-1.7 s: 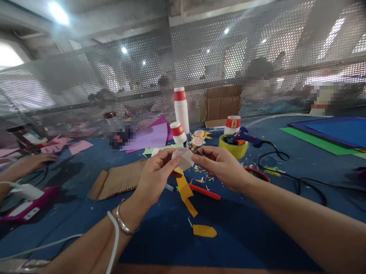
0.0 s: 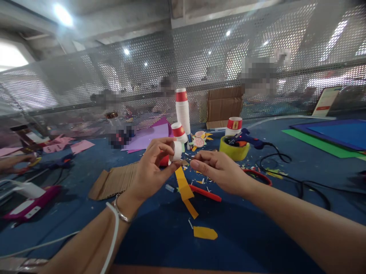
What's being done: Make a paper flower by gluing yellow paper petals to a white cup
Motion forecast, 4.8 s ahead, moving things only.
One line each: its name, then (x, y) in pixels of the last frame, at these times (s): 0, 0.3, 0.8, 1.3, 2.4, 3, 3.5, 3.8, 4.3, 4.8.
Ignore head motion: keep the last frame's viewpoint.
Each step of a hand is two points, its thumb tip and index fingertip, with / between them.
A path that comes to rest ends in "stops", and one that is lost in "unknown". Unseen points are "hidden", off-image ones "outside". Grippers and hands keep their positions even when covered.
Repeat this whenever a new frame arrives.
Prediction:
white paper cup base: (176, 151) (179, 152) (179, 153) (179, 155) (179, 154) (180, 157) (179, 155) (179, 155) stops
left hand: (182, 163)/(174, 157) (182, 165)/(176, 162) (182, 164)/(178, 161) (184, 165)/(178, 162) (181, 165)/(177, 162) (181, 169)/(178, 165) (180, 165)/(178, 162) (181, 166)/(177, 164) (180, 168)/(177, 166) (180, 170)/(177, 167)

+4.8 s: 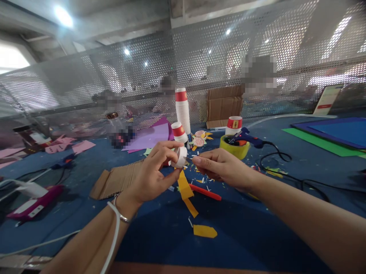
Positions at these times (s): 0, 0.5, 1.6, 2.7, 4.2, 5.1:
white paper cup base: (180, 157) (180, 158) (181, 157) (182, 179) (179, 173) (185, 175)
small dark scissors: (190, 160) (190, 160) (189, 160) (194, 170) (197, 159) (199, 157)
left hand: (180, 169)/(177, 166) (181, 168)/(178, 166) (175, 165)/(177, 168) (190, 176)/(189, 179) (195, 170)/(187, 170) (186, 158)/(191, 173)
right hand: (190, 157)/(205, 175) (190, 159)/(206, 175) (188, 161)/(207, 174) (189, 177)/(195, 181) (188, 165)/(201, 174) (188, 167)/(197, 174)

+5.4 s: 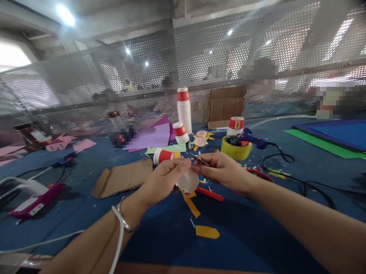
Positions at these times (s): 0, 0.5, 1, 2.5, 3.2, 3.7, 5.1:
white paper cup base: (188, 180) (189, 180) (184, 167) stops
left hand: (192, 159)/(191, 180) (198, 168)/(196, 178) (191, 162)/(188, 165) (194, 172)/(187, 175) (193, 170)/(188, 174) (194, 170)/(188, 174) (194, 166)/(188, 171)
right hand: (189, 171)/(204, 176) (190, 168)/(205, 175) (194, 160)/(205, 171) (192, 169)/(206, 174) (192, 166)/(205, 174) (191, 165)/(203, 175) (192, 162)/(204, 174)

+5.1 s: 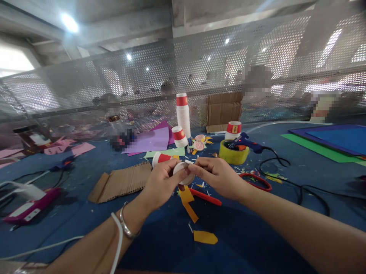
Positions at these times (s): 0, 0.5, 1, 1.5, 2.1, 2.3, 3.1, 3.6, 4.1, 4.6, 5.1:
white paper cup base: (183, 173) (182, 175) (181, 177) (184, 174) (183, 174) (184, 176) (181, 174) (184, 172) (191, 171) (189, 168) (187, 166)
small dark scissors: (193, 163) (194, 164) (194, 165) (196, 168) (198, 170) (201, 174) (202, 180) (208, 188) stops
left hand: (193, 170)/(187, 175) (193, 177)/(185, 177) (193, 177)/(187, 179) (193, 170)/(188, 176) (189, 164)/(187, 167) (190, 165)/(187, 171) (184, 162)/(187, 165) (186, 165)/(188, 161) (189, 166)/(194, 159) (193, 177)/(193, 158) (193, 179)/(190, 158)
right hand: (190, 167)/(202, 178) (188, 168)/(198, 181) (189, 169)/(201, 180) (191, 162)/(203, 173) (191, 172)/(200, 176) (196, 178)/(202, 179) (201, 183)/(203, 179) (200, 170)/(207, 173) (198, 164)/(204, 173) (196, 165)/(194, 165) (187, 175)/(187, 160)

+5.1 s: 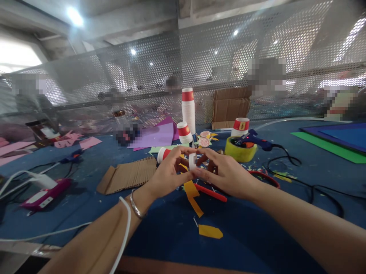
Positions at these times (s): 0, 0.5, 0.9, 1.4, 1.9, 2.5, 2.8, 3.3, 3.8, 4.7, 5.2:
white paper cup base: (193, 161) (199, 153) (198, 154) (198, 157) (199, 171) (198, 176) stops
long yellow paper strip: (189, 186) (187, 179) (186, 175) (182, 177) (181, 159) (194, 138) (191, 141) (189, 145) (187, 147) (189, 166) (215, 200)
wide yellow paper petal: (210, 231) (210, 231) (210, 231) (210, 231) (210, 231) (210, 231) (203, 226) (200, 224) (191, 204) (188, 188) (188, 188)
narrow yellow paper petal: (196, 208) (196, 208) (196, 208) (196, 208) (196, 208) hidden hidden hidden (192, 195) (189, 182) hidden
left hand: (199, 174)/(196, 153) (190, 175)/(187, 160) (194, 175)/(186, 156) (185, 172)/(184, 151) (183, 151)/(178, 149) (220, 248)/(224, 226) (210, 233)/(209, 229) (204, 237)/(205, 215) (190, 200)/(193, 203) (173, 158)/(174, 142) (203, 216)/(207, 206)
right hand: (194, 170)/(192, 155) (199, 160)/(198, 148) (198, 161)/(199, 148) (198, 163)/(199, 150) (197, 164)/(198, 161) (210, 146)/(209, 151) (207, 149)/(207, 154) (206, 153)/(205, 158) (205, 154)/(204, 159) (199, 166)/(204, 173) (210, 193)/(213, 201)

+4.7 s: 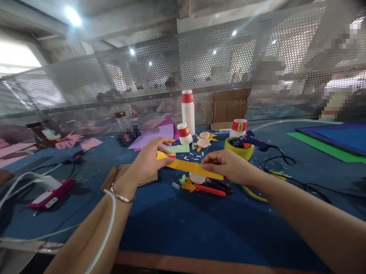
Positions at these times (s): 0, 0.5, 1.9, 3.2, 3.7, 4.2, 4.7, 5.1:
long yellow paper strip: (189, 167) (214, 199) (208, 202) (202, 205) (202, 204) (201, 204) (196, 205) (198, 204)
left hand: (174, 159)/(175, 144) (203, 213)/(207, 204) (199, 206)/(198, 209) (195, 213)/(199, 208) (194, 210)/(194, 208) (192, 208)/(195, 212) (174, 209)/(183, 213) (190, 210)/(194, 205)
right hand: (199, 166)/(203, 172) (209, 191)/(212, 199) (221, 204)/(215, 200) (220, 201)/(217, 214) (218, 199)/(215, 208) stops

